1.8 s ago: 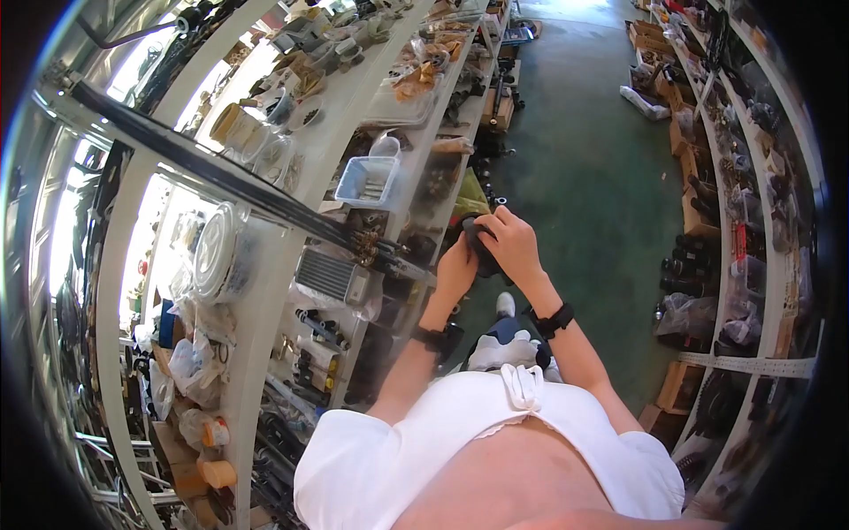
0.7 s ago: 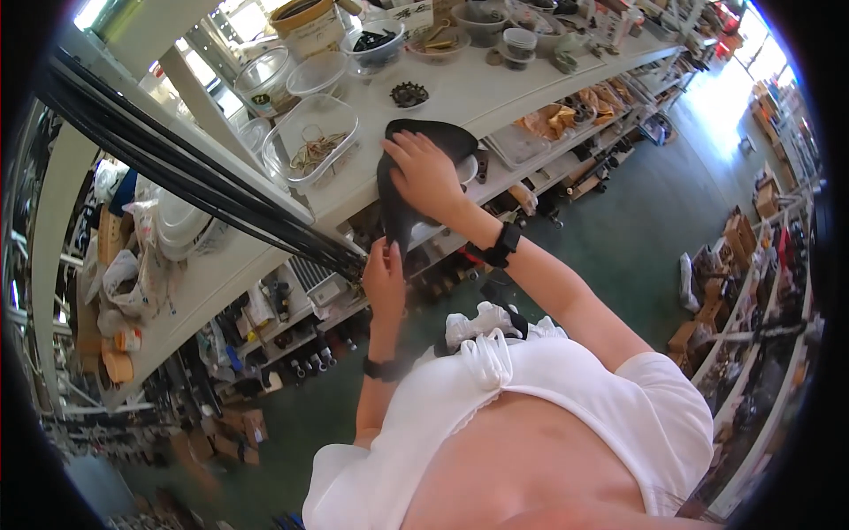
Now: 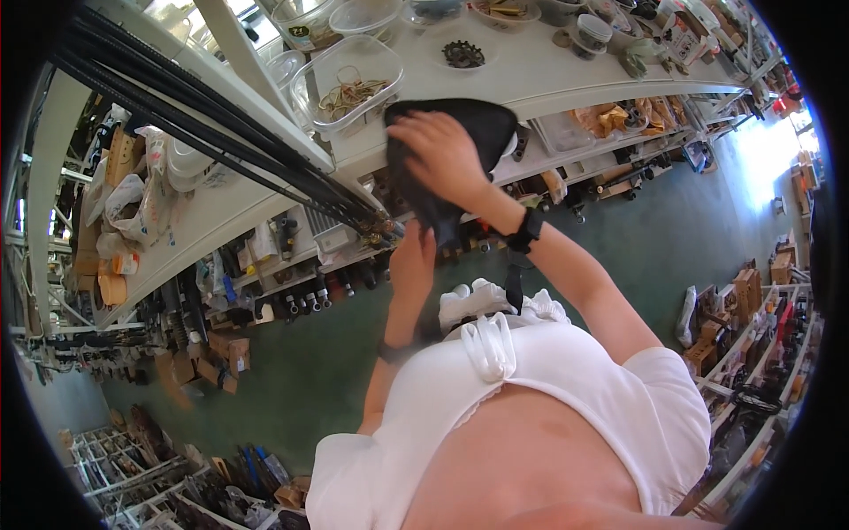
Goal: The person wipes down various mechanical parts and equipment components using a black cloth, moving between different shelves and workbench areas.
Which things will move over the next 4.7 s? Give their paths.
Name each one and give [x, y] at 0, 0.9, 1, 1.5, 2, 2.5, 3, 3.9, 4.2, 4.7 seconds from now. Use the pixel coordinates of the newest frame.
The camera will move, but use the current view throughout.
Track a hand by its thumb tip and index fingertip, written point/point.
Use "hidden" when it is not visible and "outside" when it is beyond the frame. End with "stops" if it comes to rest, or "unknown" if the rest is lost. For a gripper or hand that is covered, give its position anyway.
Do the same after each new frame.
black cloth: [446, 159] [495, 139] [500, 137] [538, 109] [533, 109] [642, 197] [721, 215] [716, 210] [745, 228] [758, 208]
left hand: [430, 235]/[420, 226] [464, 200]/[458, 183] [475, 184]/[467, 154] [541, 108]/[540, 64] [542, 112]/[536, 84] [633, 199]/[635, 160] [709, 223]/[715, 210] [712, 209]/[704, 207] [741, 221]/[739, 216] [751, 210]/[754, 199]
right hand: [409, 161]/[396, 132] [513, 132]/[510, 98] [512, 127]/[512, 94] [542, 84]/[548, 68] [546, 110]/[545, 100] [642, 184]/[643, 176] [730, 219]/[737, 205] [730, 194]/[728, 191] [756, 220]/[752, 224] [764, 218]/[766, 217]

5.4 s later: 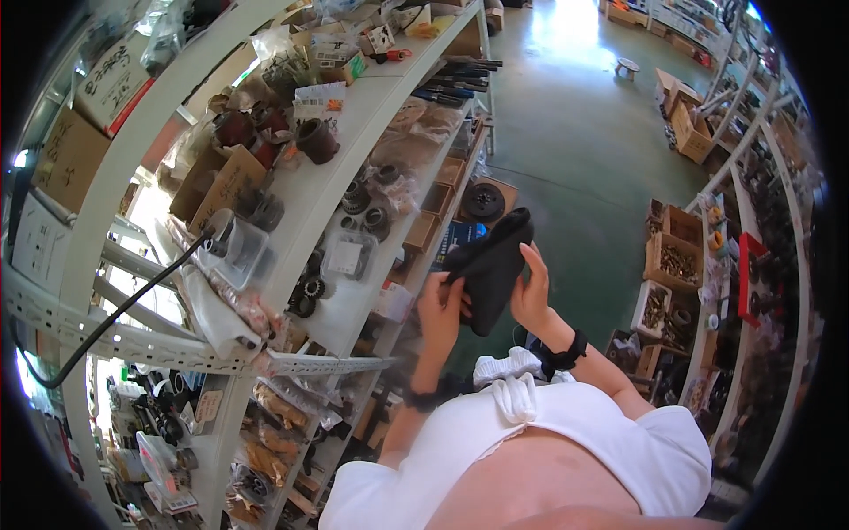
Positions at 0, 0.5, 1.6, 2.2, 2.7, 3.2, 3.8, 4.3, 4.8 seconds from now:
black cloth: [490, 269] [406, 107] [384, 120] [377, 129] [385, 122] [393, 236] [319, 237] [318, 226] [327, 213]
left hand: [464, 286]/[459, 285] [381, 139]/[359, 135] [371, 131]/[356, 122] [380, 134]/[343, 120] [387, 161]/[378, 138] [403, 255]/[387, 248] [324, 230]/[297, 232] [330, 224]/[305, 221] [316, 204]/[304, 211]
right hand: [516, 276]/[515, 248] [401, 112]/[391, 82] [359, 125]/[353, 113] [344, 128]/[339, 114] [384, 126]/[375, 112] [364, 217]/[341, 200] [293, 225]/[286, 213] [313, 212]/[304, 204] [304, 205]/[303, 200]

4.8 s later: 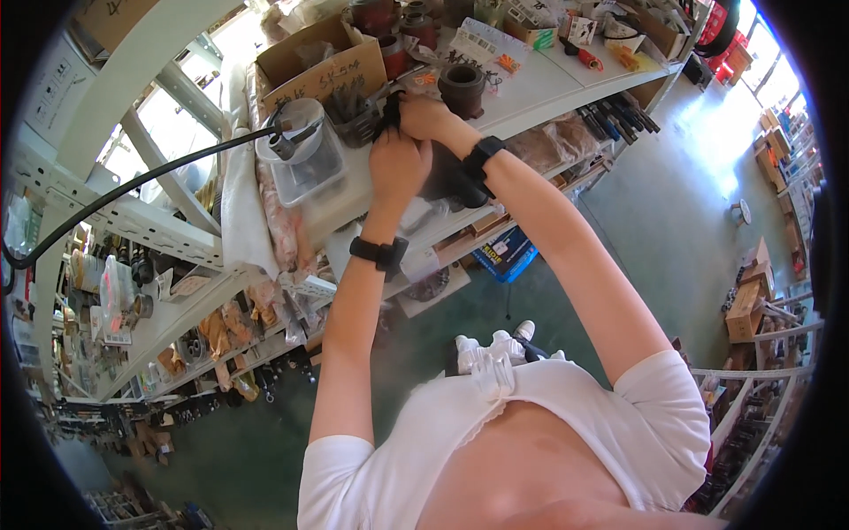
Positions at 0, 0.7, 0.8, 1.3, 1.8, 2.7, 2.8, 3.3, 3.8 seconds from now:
black cloth: [427, 154] [398, 197] [398, 195] [421, 165] [483, 113] [459, 133] [467, 140] [469, 126] [460, 149]
left hand: [425, 141]/[407, 138] [399, 190]/[376, 173] [397, 189]/[372, 173] [422, 175]/[381, 148] [440, 86]/[416, 62] [438, 95]/[405, 69] [441, 88]/[401, 65] [461, 102]/[430, 61] [477, 165]/[438, 142]
right hand: [408, 129]/[410, 121] [383, 174]/[376, 161] [379, 175]/[371, 161] [440, 158]/[434, 144] [433, 87]/[435, 63] [438, 84]/[434, 71] [435, 80]/[428, 72] [465, 86]/[461, 81] [472, 154]/[465, 147]

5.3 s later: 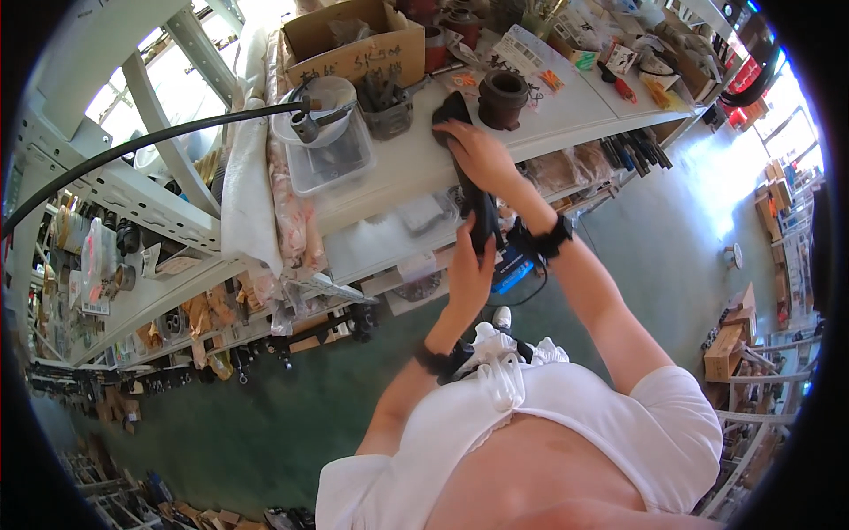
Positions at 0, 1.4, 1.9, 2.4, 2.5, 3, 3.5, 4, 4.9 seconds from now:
black cloth: [467, 170] [475, 289] [573, 307] [619, 331] [627, 330] [684, 288] [690, 246] [708, 191] [710, 127]
left hand: [490, 236]/[472, 217] [444, 292]/[435, 280] [568, 302]/[575, 292] [629, 327]/[636, 325] [630, 323]/[636, 321] [664, 285]/[668, 277] [675, 229]/[671, 227] [697, 174]/[697, 167] [695, 121]/[691, 110]
right hand: [453, 143]/[440, 128] [499, 278]/[493, 266] [571, 319]/[578, 299] [608, 336]/[613, 334] [622, 335]/[627, 334] [695, 301]/[699, 299] [703, 263]/[708, 262] [717, 214]/[720, 210] [718, 126]/[719, 121]

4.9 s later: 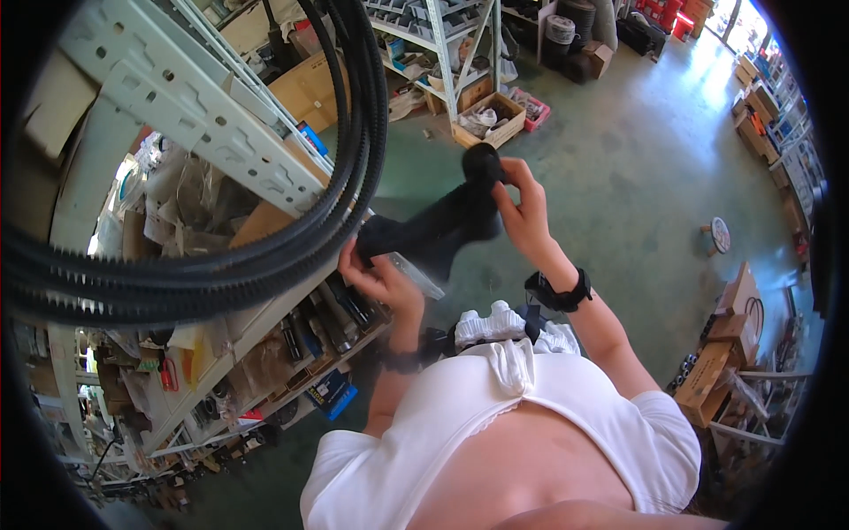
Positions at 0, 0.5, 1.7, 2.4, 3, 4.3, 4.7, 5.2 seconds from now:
black cloth: [438, 225] [383, 196] [439, 61] [407, 20] outside outside outside outside
left hand: [370, 252]/[349, 238] [378, 231]/[362, 225] [416, 65]/[421, 65] [426, 41]/[414, 35] outside outside outside [418, 5]/outside
right hand: [491, 186]/[495, 165] [389, 200]/[386, 185] [445, 52]/[441, 39] [406, 10]/outside outside outside outside [425, 6]/outside

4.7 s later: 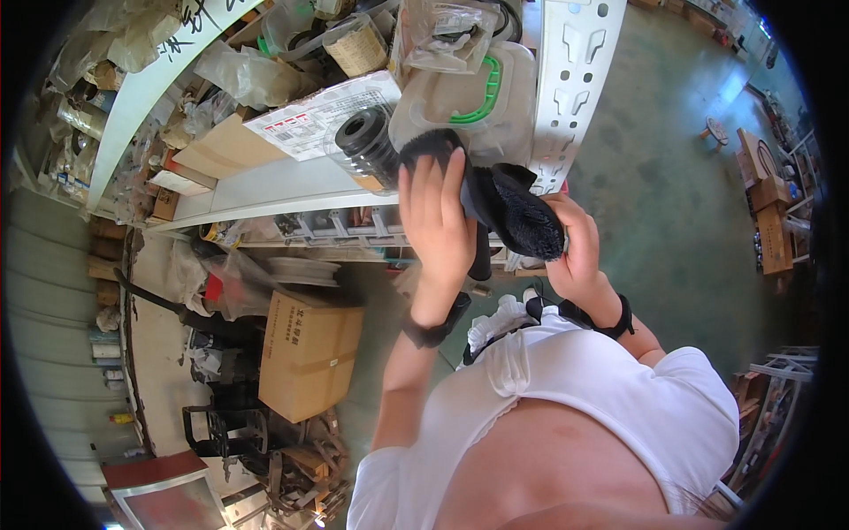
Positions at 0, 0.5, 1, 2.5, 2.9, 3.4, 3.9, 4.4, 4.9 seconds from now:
black cloth: [484, 199] [480, 222] [504, 177] [555, 190] [540, 191] [542, 178] [564, 146] [511, 170] [502, 172]
left hand: [461, 201]/[455, 155] [465, 218]/[436, 178] [480, 186]/[482, 127] [522, 186]/[480, 193] [515, 182]/[508, 164] [524, 171]/[516, 153] [538, 162]/[527, 142] [522, 196]/[497, 170] [506, 204]/[477, 185]
right hand: [541, 234]/[537, 209] [535, 240]/[522, 218] [559, 225]/[556, 197] [579, 191]/[592, 153] [538, 179]/[550, 154] [539, 171]/[549, 142] [559, 136]/[579, 87] [525, 161]/[507, 126] [528, 153]/[511, 124]

